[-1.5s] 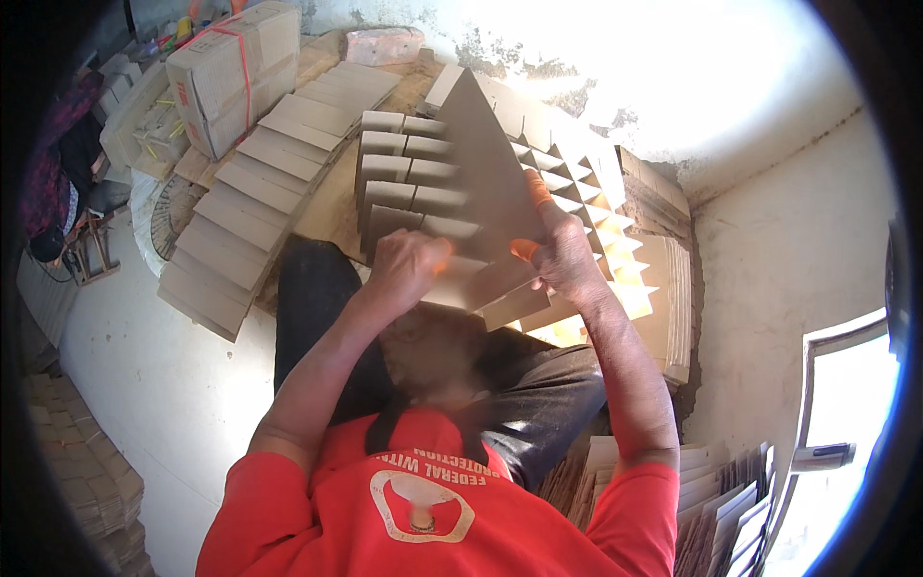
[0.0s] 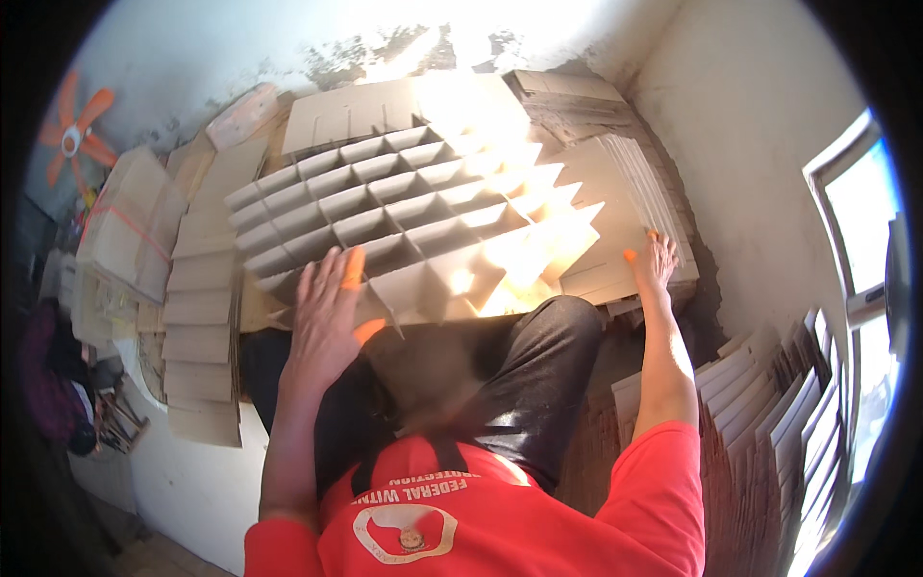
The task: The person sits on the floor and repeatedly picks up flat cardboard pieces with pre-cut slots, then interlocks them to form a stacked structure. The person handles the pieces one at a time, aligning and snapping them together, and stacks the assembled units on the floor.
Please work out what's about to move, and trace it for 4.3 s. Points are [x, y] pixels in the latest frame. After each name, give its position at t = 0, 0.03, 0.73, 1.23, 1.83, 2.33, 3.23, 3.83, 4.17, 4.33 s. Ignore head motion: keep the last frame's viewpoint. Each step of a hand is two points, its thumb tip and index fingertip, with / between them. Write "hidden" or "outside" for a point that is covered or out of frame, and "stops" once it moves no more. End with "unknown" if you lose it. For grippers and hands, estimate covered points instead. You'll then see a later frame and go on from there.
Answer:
interlocked cardboard divider grid: [411, 224] [416, 223] [391, 230] [313, 254] [285, 254] [283, 254] [291, 262] [316, 246] [322, 248] [323, 252]
short slotted cardboard sheet: [613, 216] [614, 219] [641, 88] [319, 188] [291, 188] [293, 189] [295, 203] [279, 207] [290, 209] [290, 210]
left hand: [365, 314]/[358, 249] [362, 315]/[352, 251] [298, 316]/[271, 285] [308, 308]/[301, 294] [309, 302]/[301, 293] [310, 300]/[302, 292] [261, 278]/[258, 262] [255, 211]/[257, 202] [248, 195]/[264, 199] [267, 194]/[278, 196]
right hand: [632, 257]/[654, 234] [632, 257]/[653, 235] [679, 167]/[704, 129] [411, 198]/[398, 117] [360, 202]/[355, 127] [354, 198]/[345, 123] [362, 227]/[346, 159] [348, 238]/[322, 173] [371, 259]/[348, 191] [372, 262]/[347, 197]

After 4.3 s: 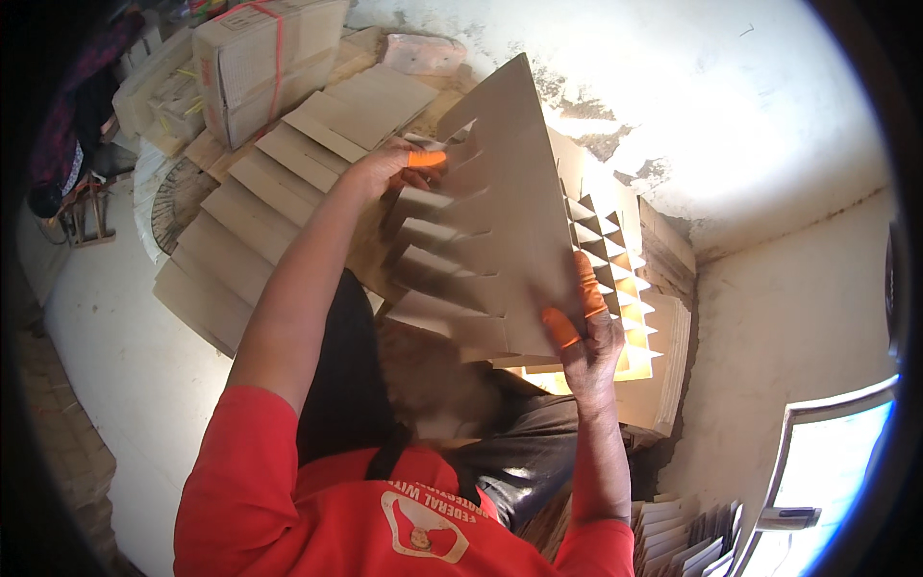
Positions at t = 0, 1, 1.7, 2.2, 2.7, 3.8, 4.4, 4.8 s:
interlocked cardboard divider grid: [447, 242] [447, 248] [466, 247] [458, 242] [448, 244] [555, 249] [561, 256] [562, 262]
short slotted cardboard sheet: [512, 213] [520, 226] [501, 208] [496, 206] [486, 208] [482, 219] [484, 205] [481, 209]
left hand: [441, 155]/[441, 162] [452, 161]/[446, 161] [412, 138]/[419, 137] [429, 134]/[428, 119] [419, 143]/[415, 119] [423, 292]/[430, 284] [420, 295]/[425, 286] [415, 293]/[422, 286]
right hand: [549, 310]/[581, 255] [557, 317]/[589, 263] [542, 284]/[562, 220] [534, 270]/[544, 203] [514, 259]/[519, 186] [510, 259]/[507, 220] [499, 247]/[503, 217] [494, 263]/[500, 230]

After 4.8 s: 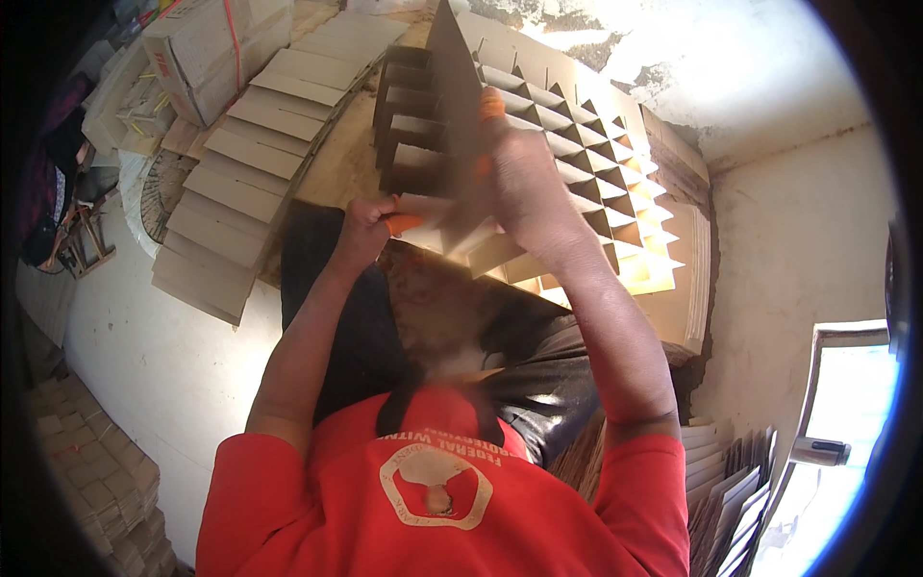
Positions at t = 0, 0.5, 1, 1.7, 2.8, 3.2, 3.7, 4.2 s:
interlocked cardboard divider grid: [562, 166] [557, 167] [512, 161] [489, 167] [526, 163] [563, 33] outside [247, 126]
short slotted cardboard sheet: [459, 115] [460, 121] [447, 158] hidden hidden hidden hidden hidden
left hand: [410, 220]/[417, 212] [397, 178]/[403, 163] [393, 184]/[393, 158] [482, 186]/[521, 100] [534, 149]/[562, 139] [459, 0]/outside [230, 34]/outside [267, 141]/[272, 108]
right hand: [483, 169]/[485, 135] [484, 189]/[480, 162] [468, 201]/[472, 152] [585, 251]/[591, 237] [623, 270]/[670, 221] [587, 242]/[592, 228] [568, 297]/[574, 279] [572, 291]/[577, 273]

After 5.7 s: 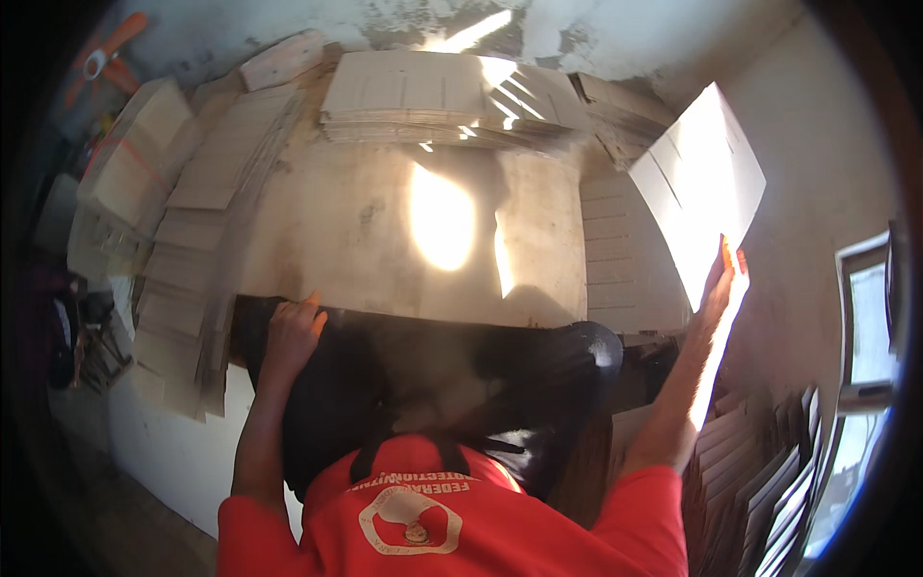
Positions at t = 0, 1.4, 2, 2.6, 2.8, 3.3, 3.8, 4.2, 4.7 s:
short slotted cardboard sheet: [698, 190] [654, 144] [613, 166] [620, 152] [620, 150] [627, 146] [635, 143] [638, 150] [636, 151]
long slotted cardboard sheet: [447, 89] [447, 89] [441, 96] [423, 125] [409, 136] [421, 151] [438, 187] [476, 216] [496, 212]
left hand: [321, 318]/[315, 297] [435, 149]/[437, 121] [503, 121]/[499, 119] [499, 145]/[496, 143] [486, 143]/[490, 139] [488, 162]/[491, 168] [522, 228]/[522, 222] [565, 193]/[556, 161] [522, 125]/[517, 128]
right hand: [713, 242]/[703, 235] [654, 203]/[648, 195] [627, 218]/[620, 224] [625, 207]/[618, 203] [623, 203]/[616, 199] [614, 197]/[616, 198] [612, 197]/[613, 201] [609, 204]/[606, 205] [611, 202]/[609, 207]

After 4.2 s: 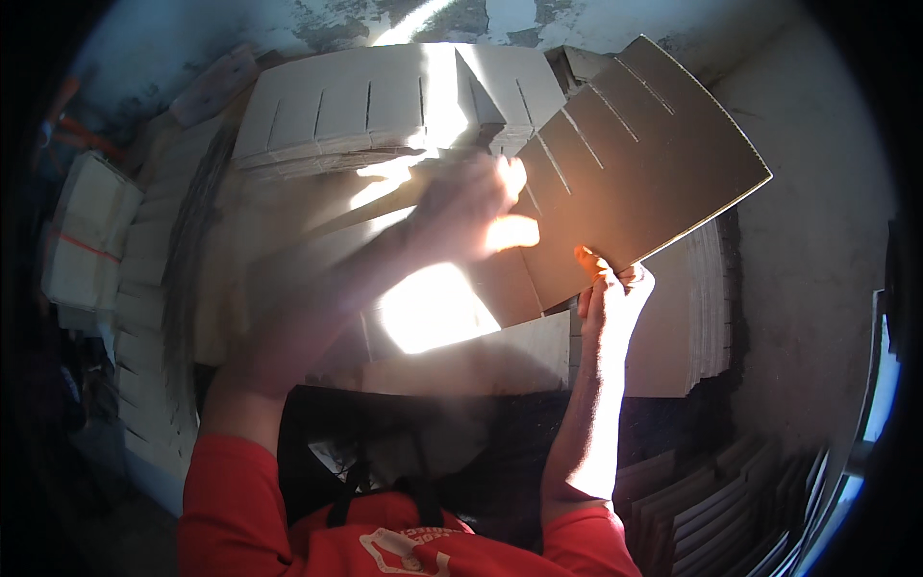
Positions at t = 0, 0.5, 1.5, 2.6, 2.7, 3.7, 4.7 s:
long slotted cardboard sheet: [397, 281] [422, 275] [409, 261] hidden hidden hidden hidden
long slotted cardboard sheet: [397, 98] [402, 100] [366, 103] [376, 210] [374, 224] [442, 258] hidden
long slotted cardboard sheet: hidden hidden hidden [391, 86] [391, 86] [402, 99] [375, 246]
left hand: [525, 234]/[510, 187] [480, 126]/[475, 129] [486, 136]/[487, 125] [519, 274]/[509, 265] [517, 293]/[513, 281] [483, 122]/[478, 125] [524, 310]/[518, 296]

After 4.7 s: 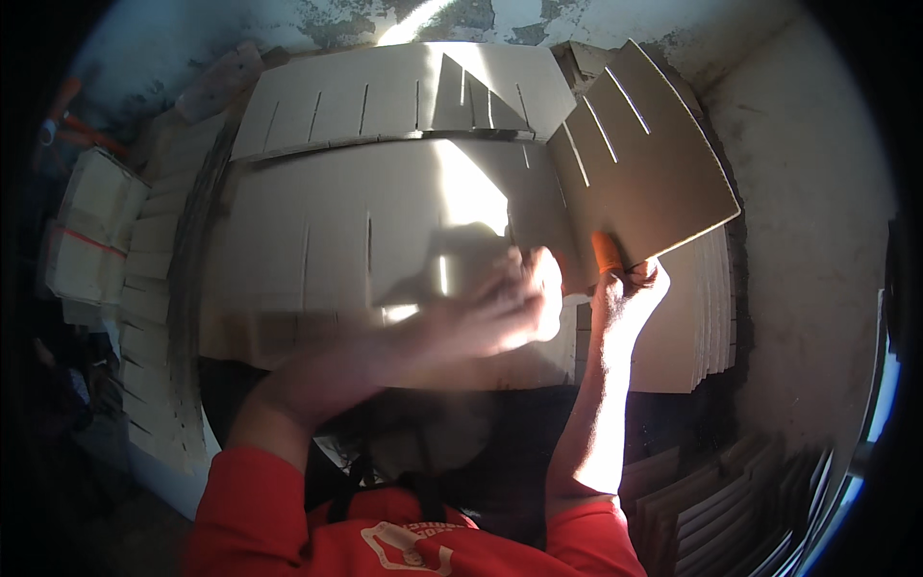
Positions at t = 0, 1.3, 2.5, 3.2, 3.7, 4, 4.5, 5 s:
short slotted cardboard sheet: [635, 166] [631, 158] [612, 140] [620, 133] stops
long slotted cardboard sheet: [389, 238] [431, 255] hidden hidden hidden hidden hidden hidden
long slotted cardboard sheet: [401, 94] [404, 108] [398, 255] [401, 246] stops
left hand: [534, 304]/[528, 290] [504, 152]/[492, 161] [274, 410]/[259, 383] [271, 402]/[260, 380] stops
right hand: [605, 243]/[608, 254] [599, 238]/[606, 239] [627, 224]/[638, 208] [625, 224]/[645, 210] stops

